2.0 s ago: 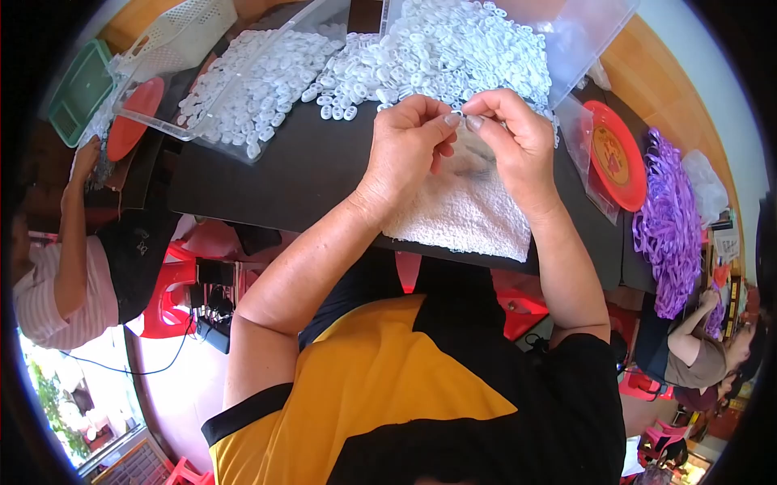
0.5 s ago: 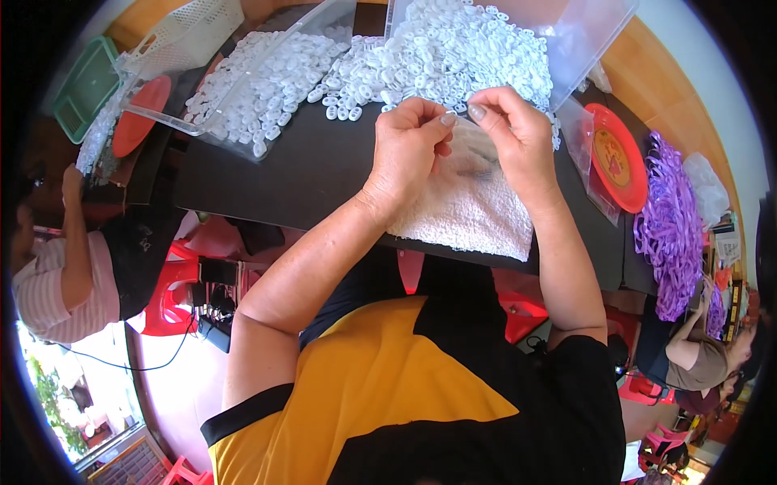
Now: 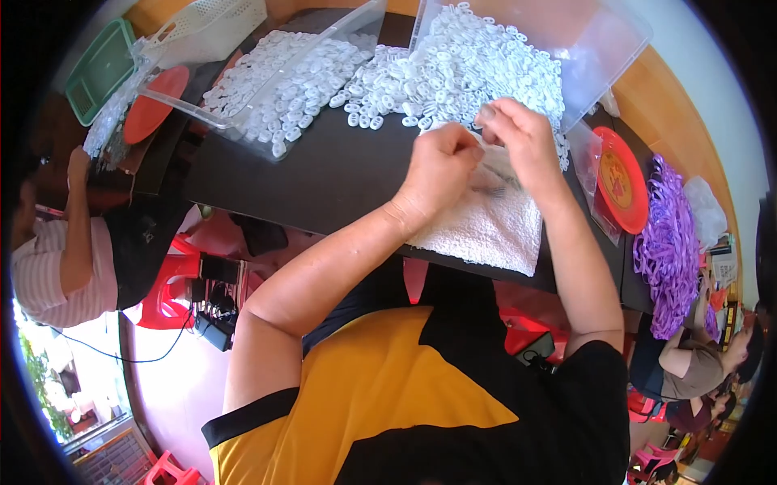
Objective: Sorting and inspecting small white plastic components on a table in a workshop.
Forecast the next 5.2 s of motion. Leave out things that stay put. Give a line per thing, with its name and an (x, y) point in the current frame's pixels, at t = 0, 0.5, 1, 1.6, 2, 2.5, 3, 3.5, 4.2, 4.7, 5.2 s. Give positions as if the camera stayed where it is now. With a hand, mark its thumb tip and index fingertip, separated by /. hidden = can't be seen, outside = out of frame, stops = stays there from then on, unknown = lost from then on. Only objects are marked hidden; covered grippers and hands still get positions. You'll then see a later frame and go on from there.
small white plastic insert: (462, 126) (454, 121) (447, 116) (464, 122) (473, 127) (474, 128) (475, 129) (490, 133) (489, 151) stops
white oval plastic shell: hidden (457, 95) (474, 107) (498, 127) (493, 128) (489, 129) (482, 129) (492, 132) (491, 150) stops
left hand: (478, 149)/(475, 153) (474, 139)/(470, 142) (450, 120)/(450, 124) (466, 126)/(464, 129) (473, 128)/(470, 132) (472, 129)/(470, 133) (472, 130)/(470, 134) (483, 137)/(482, 130) (499, 164)/(494, 142) (501, 170)/(491, 155) (502, 170)/(492, 152)
right hand: (479, 115)/(479, 123) (459, 95)/(460, 91) (495, 134)/(495, 134) (500, 128)/(498, 127) (502, 127)/(496, 125) (499, 128)/(494, 127) (490, 128)/(485, 132) (506, 128)/(498, 135) (505, 139)/(497, 157) (501, 148)/(495, 165) (502, 146)/(493, 162)

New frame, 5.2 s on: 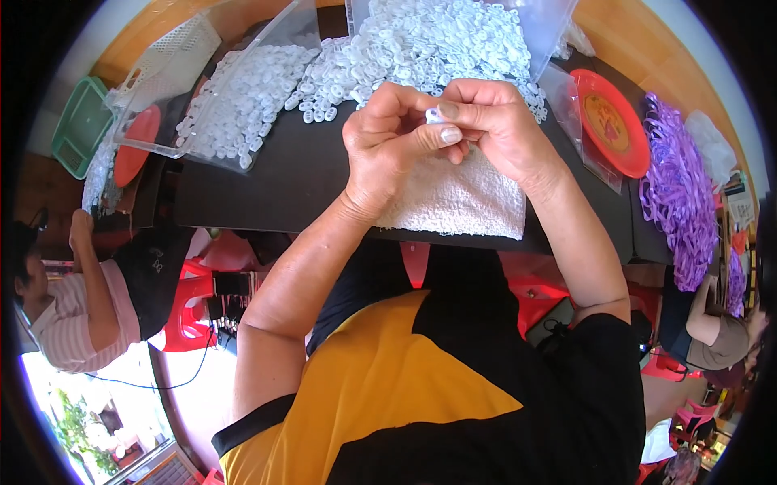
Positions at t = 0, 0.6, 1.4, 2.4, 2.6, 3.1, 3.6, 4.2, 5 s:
white oval plastic shell: (433, 115) (435, 113) (432, 121) (441, 113) (440, 118) (435, 110) (435, 109) (441, 116) (438, 94)
left hand: (454, 130)/(438, 113) (451, 127)/(439, 108) (454, 132)/(432, 121) (455, 127)/(441, 105) (454, 129)/(436, 110) (455, 125)/(431, 104) (453, 121)/(431, 101) (456, 134)/(435, 116) (435, 101)/(434, 100)
right hand: (447, 104)/(444, 123) (449, 102)/(444, 117) (449, 108)/(444, 129) (452, 101)/(452, 117) (449, 107)/(448, 120) (455, 92)/(450, 116) (457, 86)/(451, 102) (450, 107)/(448, 121) (458, 88)/(457, 108)

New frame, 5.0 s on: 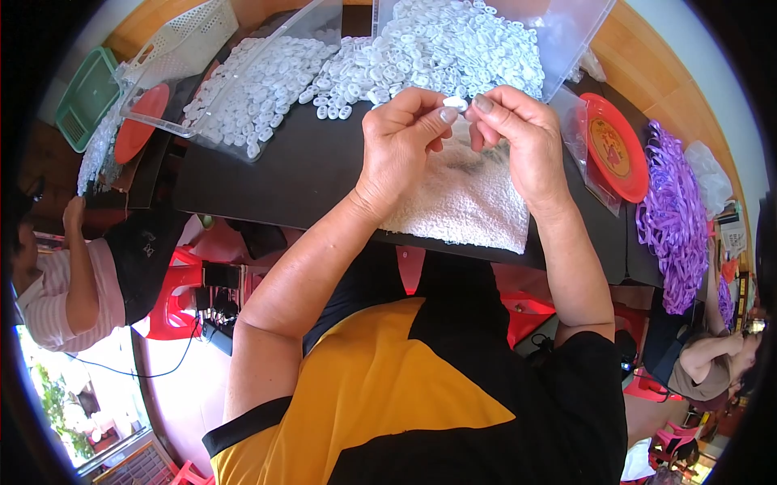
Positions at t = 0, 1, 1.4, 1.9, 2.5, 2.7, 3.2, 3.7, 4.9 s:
left hand: (452, 111)/(451, 110) outside (439, 156)/(439, 149) (443, 132)/(439, 140) (444, 137)/(443, 142) (447, 142)/(443, 144) (425, 134)/(426, 141) (431, 142)/(433, 148) (440, 102)/(440, 98)
right hand: (478, 101)/(473, 120) (495, 102)/(492, 97) (507, 88)/(502, 90) (479, 127)/(474, 122) (467, 129)/(465, 133) (465, 133)/(463, 136) (461, 143)/(461, 139) (456, 141)/(451, 132) (477, 137)/(476, 132)

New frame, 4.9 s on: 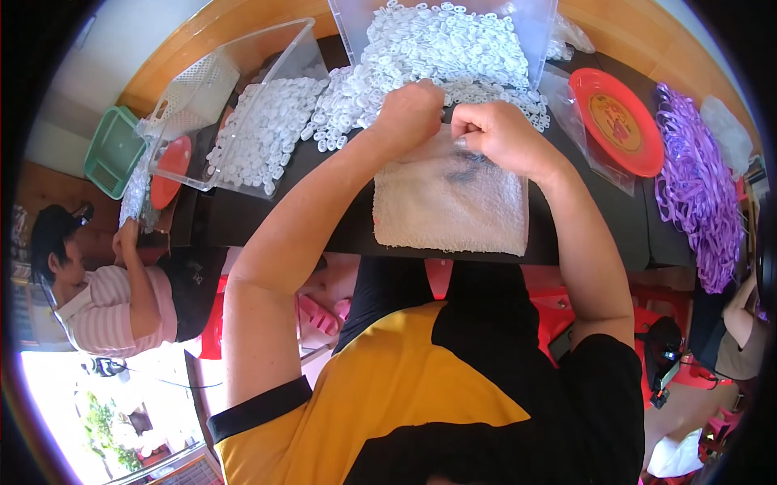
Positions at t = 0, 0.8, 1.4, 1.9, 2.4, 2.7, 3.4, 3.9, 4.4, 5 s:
small white plastic insert: hidden (447, 104) (447, 113) (440, 110) (446, 116) (444, 114) stops
left hand: (433, 113)/(433, 108) (447, 121)/(442, 104) (444, 121)/(443, 121) (434, 113)/(438, 117) (444, 124)/(439, 116) (443, 120)/(442, 117) (438, 117)/(438, 123) stops
right hand: (467, 141)/(465, 137) (461, 103)/(458, 96) (459, 108)/(456, 102) (453, 113)/(450, 107) (453, 107)/(450, 105) (452, 110)/(449, 106) (456, 108)/(453, 105) (455, 115)/(452, 111) (447, 122)/(444, 120) (453, 115)/(454, 113)

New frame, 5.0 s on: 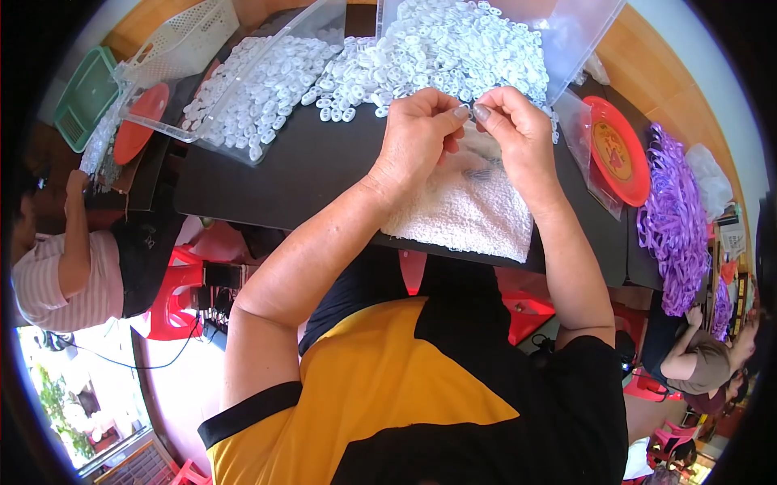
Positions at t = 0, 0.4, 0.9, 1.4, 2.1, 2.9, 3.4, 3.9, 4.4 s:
small white plastic insert: (466, 108) (457, 113) (459, 107) (429, 83) (454, 96) (458, 97) (458, 99) stops
white oval plastic shell: hidden hidden (520, 101) (506, 96) (476, 88) (477, 92) (480, 91) (474, 94) (469, 97)
left hand: (465, 111)/(462, 116) (458, 112)/(458, 118) (457, 108)/(456, 116) (431, 87)/(431, 93) (456, 97)/(454, 104) (458, 98)/(456, 105) (459, 99)/(457, 106) (455, 99)/(453, 107) (462, 102)/(458, 110)
right hand: (481, 112)/(481, 110) (468, 118)/(465, 118) (524, 104)/(527, 99) (462, 133)/(461, 132) (482, 87)/(475, 93) (484, 89)/(478, 95) (485, 89)/(481, 95) unknown

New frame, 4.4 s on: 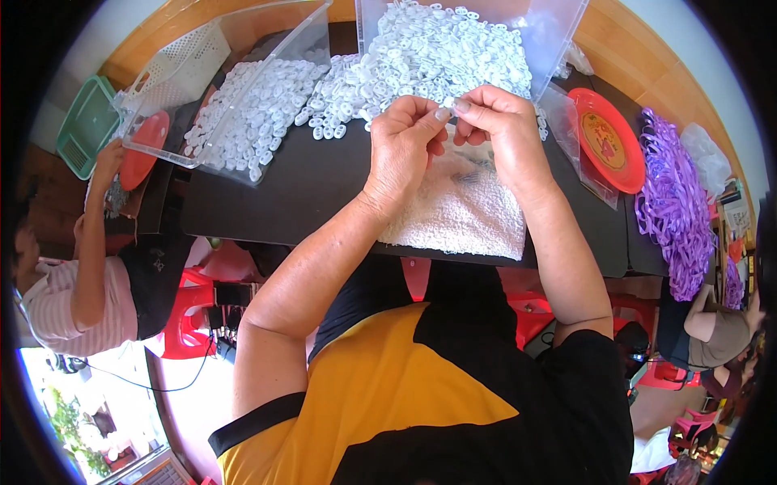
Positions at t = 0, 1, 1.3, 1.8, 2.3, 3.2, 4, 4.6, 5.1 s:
small white plastic insert: (446, 109) (460, 126) (457, 129) (452, 131) (446, 126) hidden hidden hidden hidden
white oval plastic shell: (450, 104) (461, 125) (457, 129) (452, 131) (446, 126) (457, 128) hidden hidden hidden
left hand: (444, 110)/(442, 118) (475, 143)/(467, 114) (472, 145)/(463, 123) (474, 152)/(460, 128) (464, 139)/(448, 123) (471, 143)/(454, 122) (353, 84)/(351, 73) (442, 158)/(443, 155) (420, 128)/(426, 131)
right hand: (461, 101)/(456, 109) (471, 115)/(472, 134) (466, 119)/(468, 140) (463, 123)/(462, 142) (460, 115)/(456, 137) (471, 102)/(466, 127) (513, 81)/(504, 99) (480, 93)/(478, 110) (448, 136)/(441, 123)

